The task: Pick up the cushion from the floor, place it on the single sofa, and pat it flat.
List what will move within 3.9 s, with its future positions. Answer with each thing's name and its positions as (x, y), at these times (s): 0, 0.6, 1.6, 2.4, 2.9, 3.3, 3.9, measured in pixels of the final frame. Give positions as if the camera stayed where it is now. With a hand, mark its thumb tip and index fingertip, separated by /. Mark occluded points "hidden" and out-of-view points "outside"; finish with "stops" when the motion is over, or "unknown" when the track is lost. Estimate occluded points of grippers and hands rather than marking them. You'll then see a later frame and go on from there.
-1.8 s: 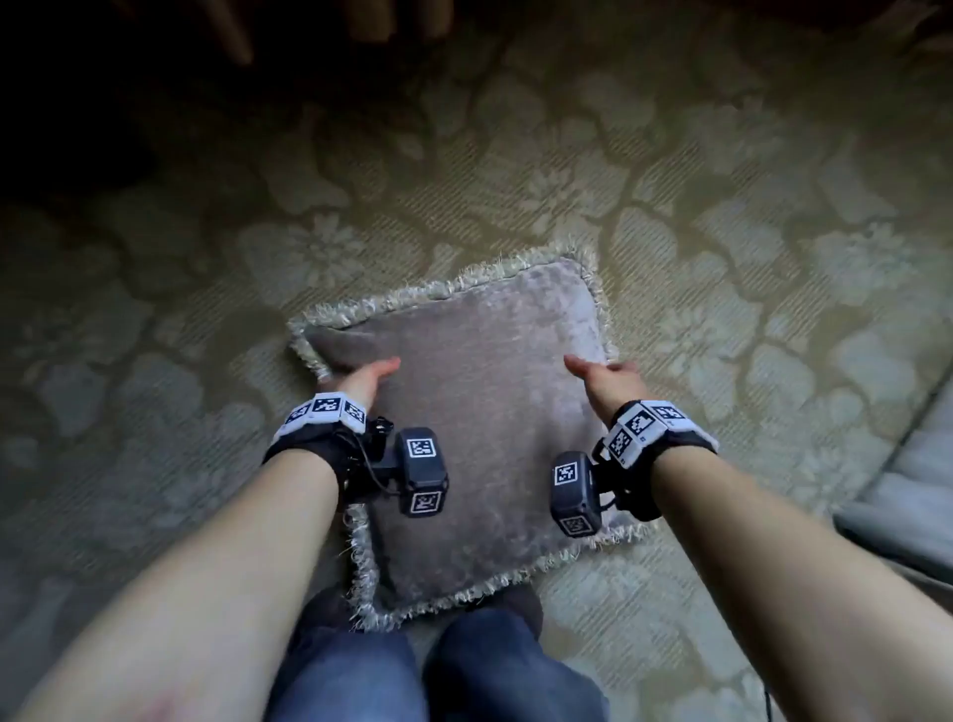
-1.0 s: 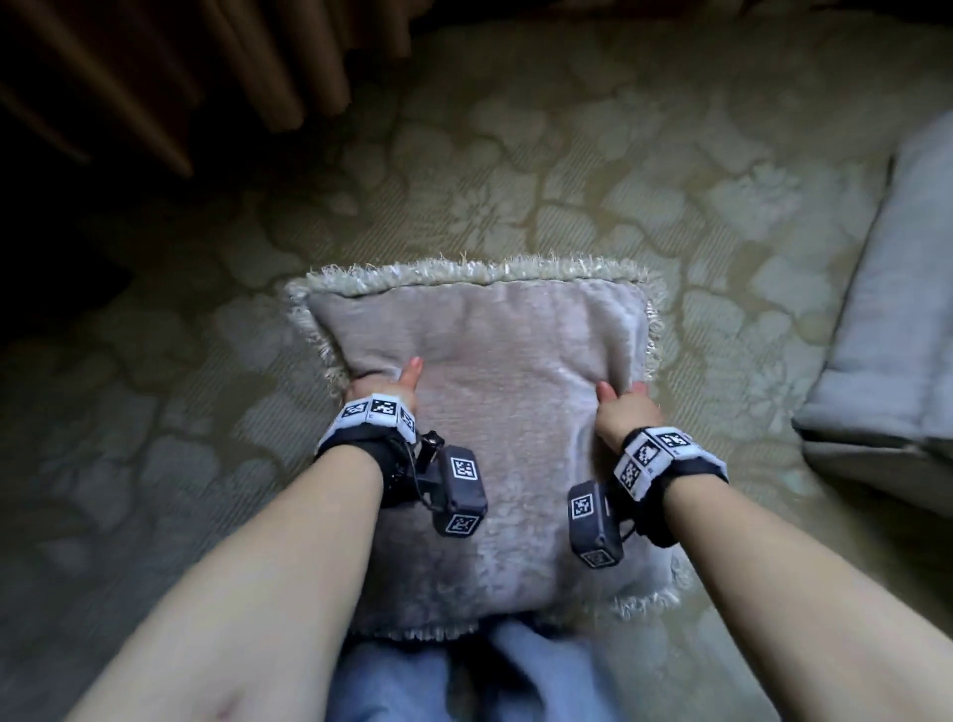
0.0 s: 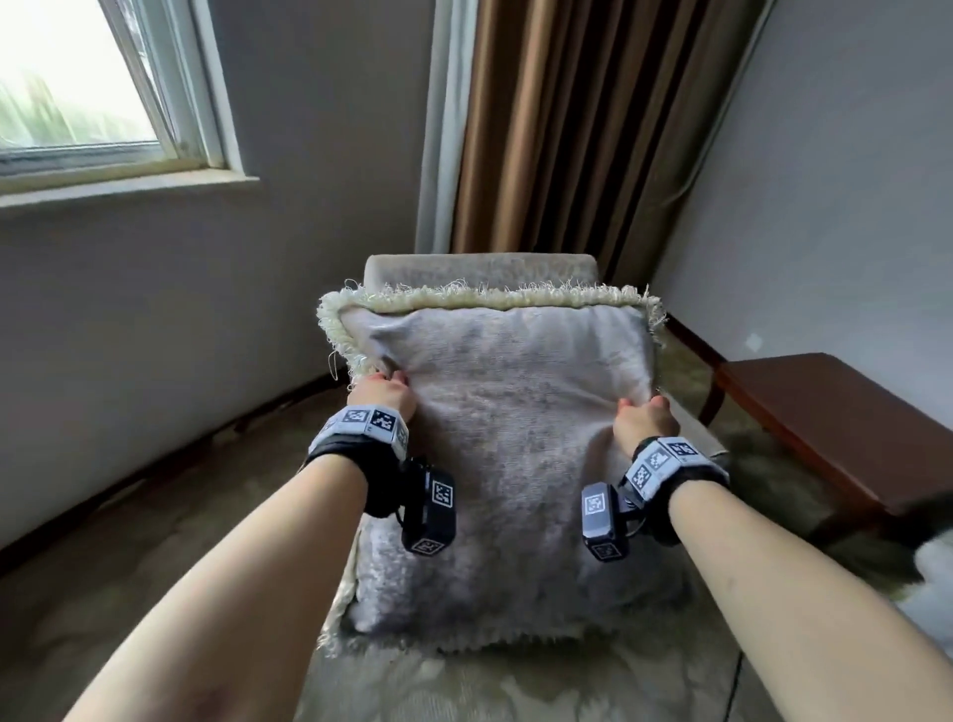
fringed grey velvet cushion: (503, 464) (569, 387) (522, 386) stops
left hand: (399, 373)/(388, 387) (501, 311)/(488, 325) (492, 338)/(481, 339) (499, 342)/(491, 330) (497, 371)/(484, 362) (479, 416)/(461, 413) (519, 388)/(504, 376)
right hand: (630, 401)/(651, 409) (648, 337)/(660, 345) (551, 336)/(553, 330) (538, 340)/(540, 327) (546, 372)/(547, 358) (565, 409)/(574, 400) (570, 398)/(573, 384)

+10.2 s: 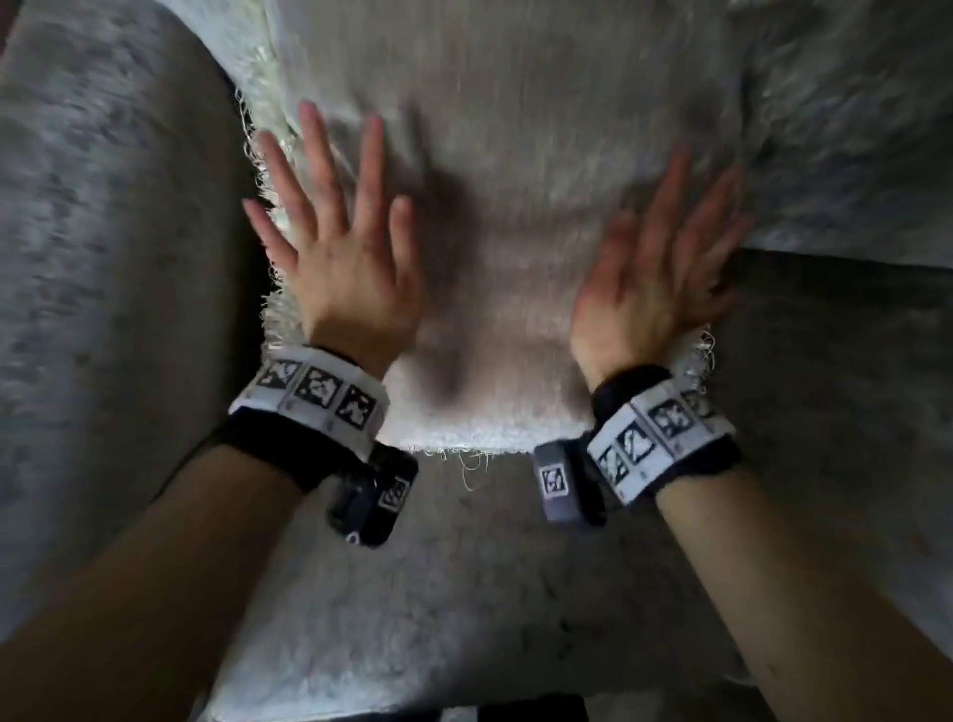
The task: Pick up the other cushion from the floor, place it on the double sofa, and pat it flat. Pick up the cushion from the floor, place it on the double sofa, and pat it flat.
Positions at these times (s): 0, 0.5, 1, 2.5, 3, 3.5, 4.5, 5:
left hand: (403, 198)/(377, 116) (464, 303)/(466, 231) (413, 272)/(392, 242) outside unknown
right hand: (622, 219)/(677, 154) (506, 320)/(529, 262) (640, 366)/(681, 348) outside outside outside outside outside

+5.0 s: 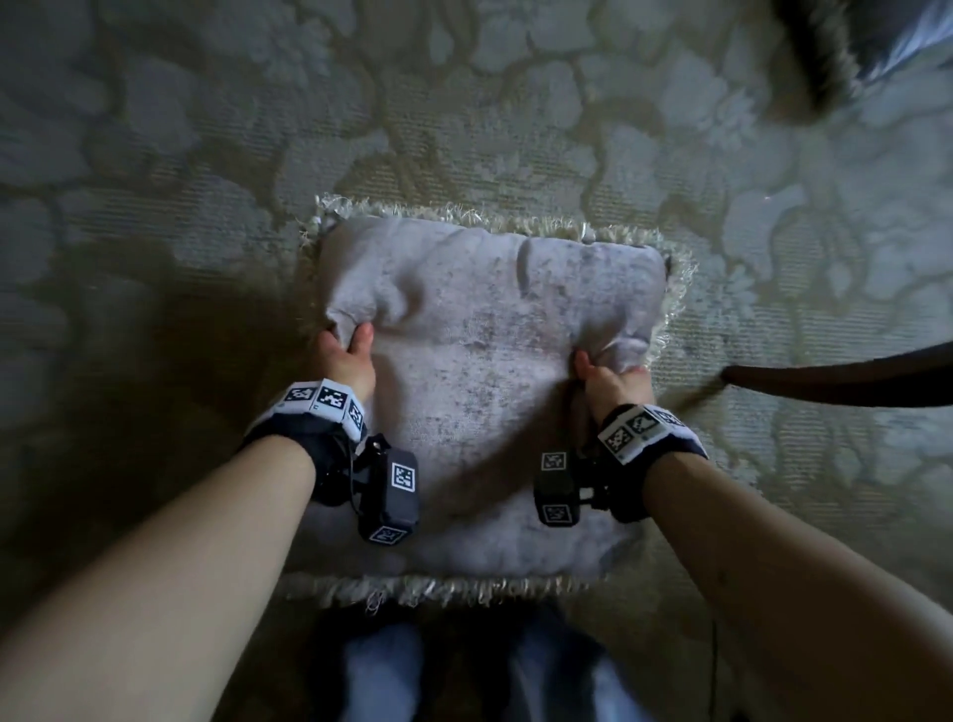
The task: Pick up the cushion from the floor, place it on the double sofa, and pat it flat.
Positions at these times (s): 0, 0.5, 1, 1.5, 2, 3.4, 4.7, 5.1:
fringed grey velvet cushion: (479, 402) hidden hidden hidden hidden outside stops

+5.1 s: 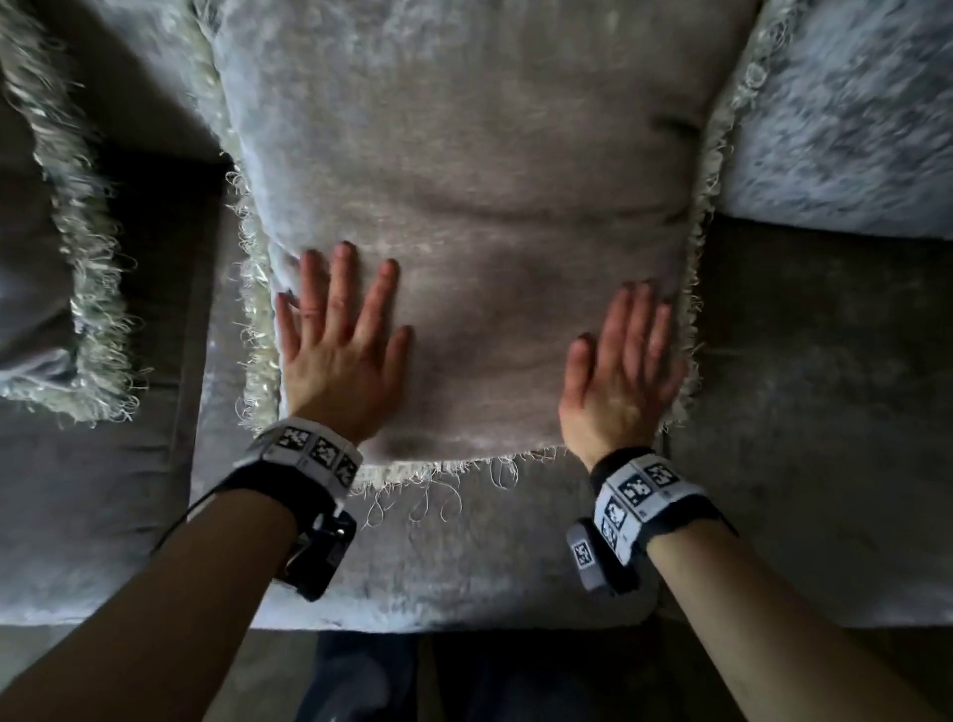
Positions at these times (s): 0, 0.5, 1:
left hand: (407, 333)/(389, 270) (355, 202)/(312, 137) (356, 139)/(256, 93)
right hand: (580, 346)/(620, 296) (628, 226)/(677, 184) (547, 147)/(665, 81)

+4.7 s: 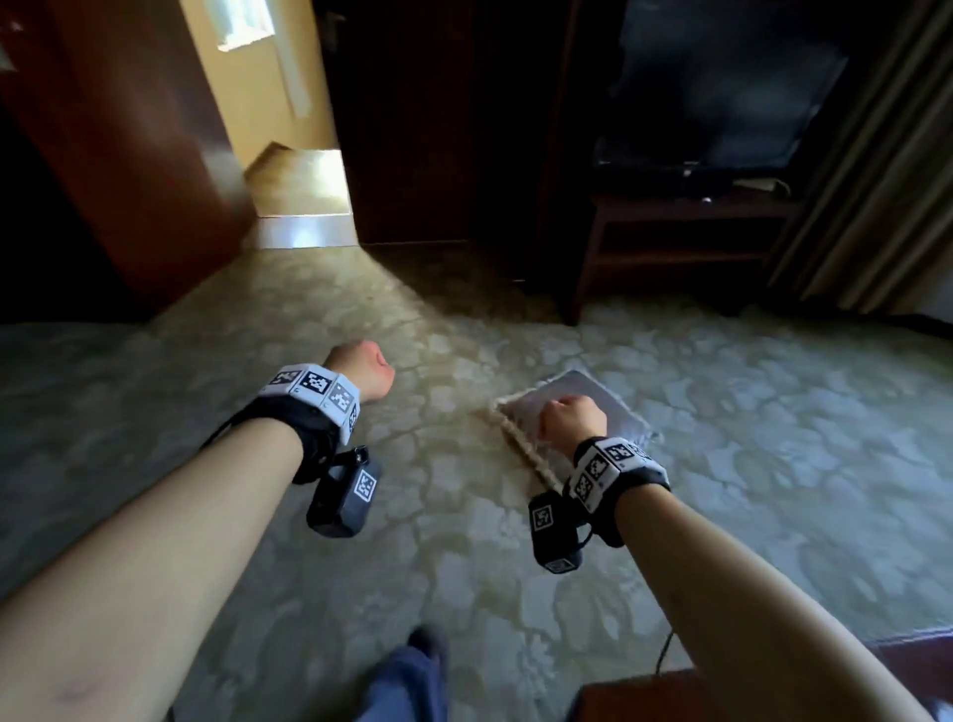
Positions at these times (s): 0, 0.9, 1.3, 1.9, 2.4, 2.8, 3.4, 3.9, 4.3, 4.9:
fringed grey velvet cushion: (573, 424) (573, 424) (573, 428) (668, 373) outside hidden hidden hidden hidden hidden
left hand: (382, 374)/(391, 388) (578, 346)/(570, 347) (570, 395)/(541, 388) (662, 323)/(647, 331) outside/(951, 542) unknown
right hand: (541, 409)/(534, 422) (633, 383)/(630, 395) (604, 426)/(615, 456) (714, 390)/(721, 414) outside unknown

